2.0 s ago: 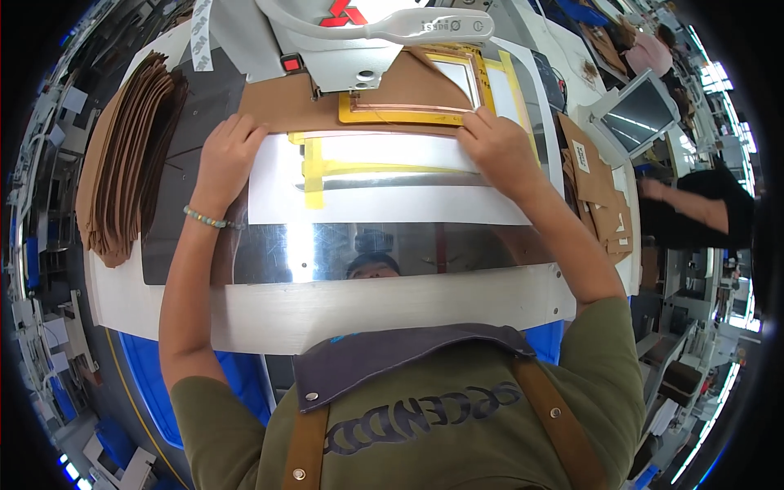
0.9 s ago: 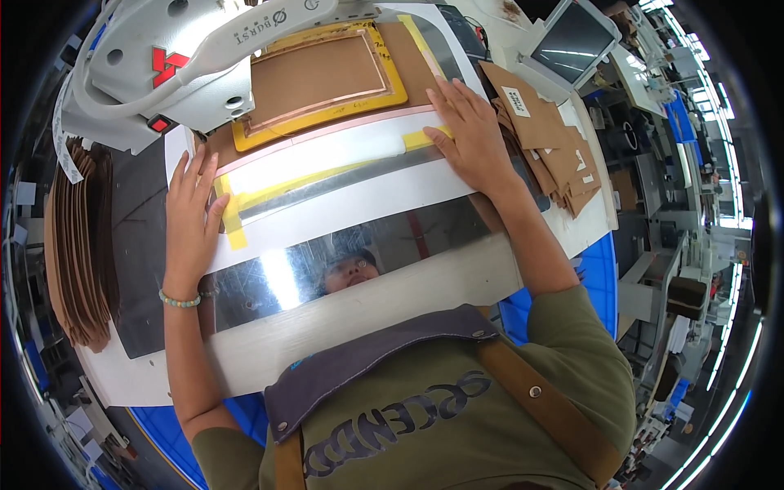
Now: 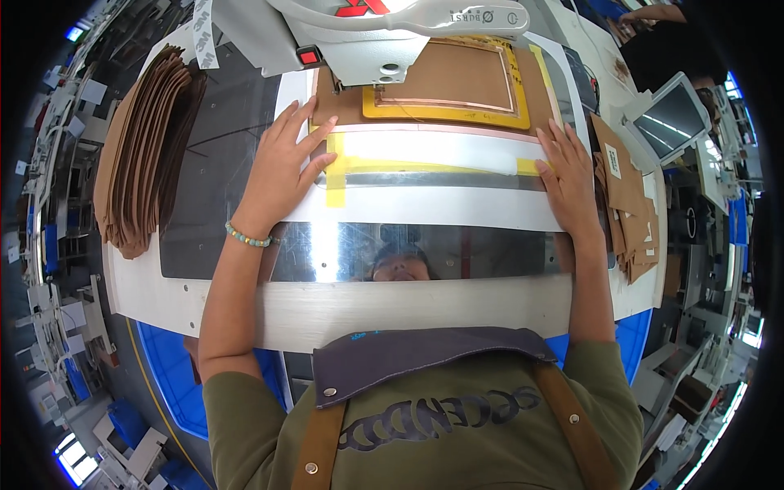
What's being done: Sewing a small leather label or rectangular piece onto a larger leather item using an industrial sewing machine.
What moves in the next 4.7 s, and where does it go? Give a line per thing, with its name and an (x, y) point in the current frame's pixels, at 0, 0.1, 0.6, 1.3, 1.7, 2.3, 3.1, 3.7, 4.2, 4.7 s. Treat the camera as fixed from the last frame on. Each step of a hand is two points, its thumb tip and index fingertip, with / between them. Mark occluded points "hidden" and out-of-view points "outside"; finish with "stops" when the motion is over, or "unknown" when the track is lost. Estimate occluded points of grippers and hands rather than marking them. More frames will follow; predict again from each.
large brown leather panel: (431, 83) (432, 83) (432, 81) (454, 91) (454, 86) (447, 86) stops
small brown piece with white label: (616, 169) (616, 169) (616, 169) (610, 166) (618, 147) (428, 79) (423, 79) (427, 84) stops
left hand: (327, 155)/(333, 119) (328, 155)/(333, 121) (321, 155)/(324, 121) (308, 149)/(317, 119) (308, 151)/(317, 115) (341, 104)/(340, 93) (371, 85)/(384, 61) (355, 83)/(376, 47) (359, 76)/(376, 42) (354, 76)/(377, 45)
right hand: (540, 161)/(542, 133) (540, 161)/(542, 133) (540, 163)/(542, 134) (623, 155)/(626, 163) (613, 137)/(616, 135) (436, 77)/(425, 72) (426, 79)/(420, 74) (417, 105)/(382, 104) (406, 105)/(377, 107) (413, 99)/(381, 98)

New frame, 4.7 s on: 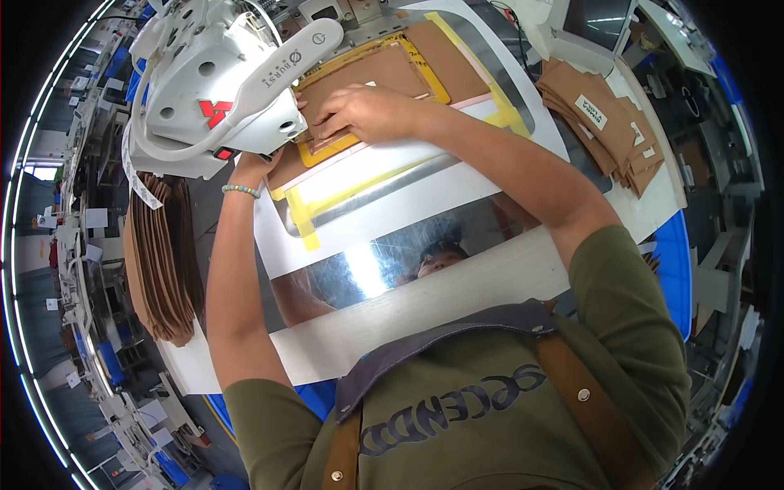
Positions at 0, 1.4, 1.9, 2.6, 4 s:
large brown leather panel: (370, 96) (376, 114) (384, 143) (382, 145) (352, 158)
small brown piece with white label: (360, 100) (369, 119) (380, 143) (384, 142) (352, 156)
left hand: (294, 128)/(297, 93) (282, 140)/(281, 123) (270, 182)/(275, 171) (352, 192)/(356, 160) (356, 179)/(345, 147)
right hand: (347, 125)/(320, 138) (347, 120)/(326, 120) (352, 142)/(334, 146) (453, 124)/(429, 107) (421, 132)/(394, 114)

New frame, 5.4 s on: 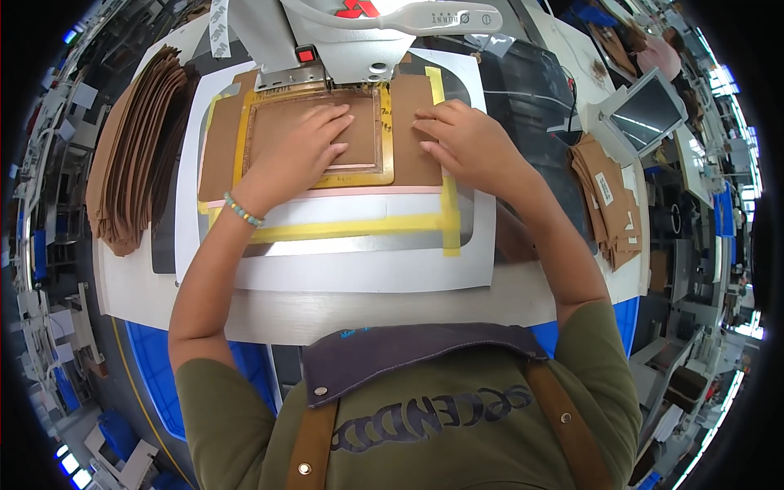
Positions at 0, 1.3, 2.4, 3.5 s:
large brown leather panel: (318, 135) (319, 123) (324, 86) (363, 80)
small brown piece with white label: (314, 135) (314, 124) (313, 92) (355, 80)
left hand: (340, 147)/(348, 118) (337, 180)/(358, 149) (321, 115)/(333, 101) (260, 107)/(259, 83)
right hand: (428, 144)/(420, 129) (419, 137)/(402, 123) (428, 124)/(413, 115) (456, 313)/(412, 295)

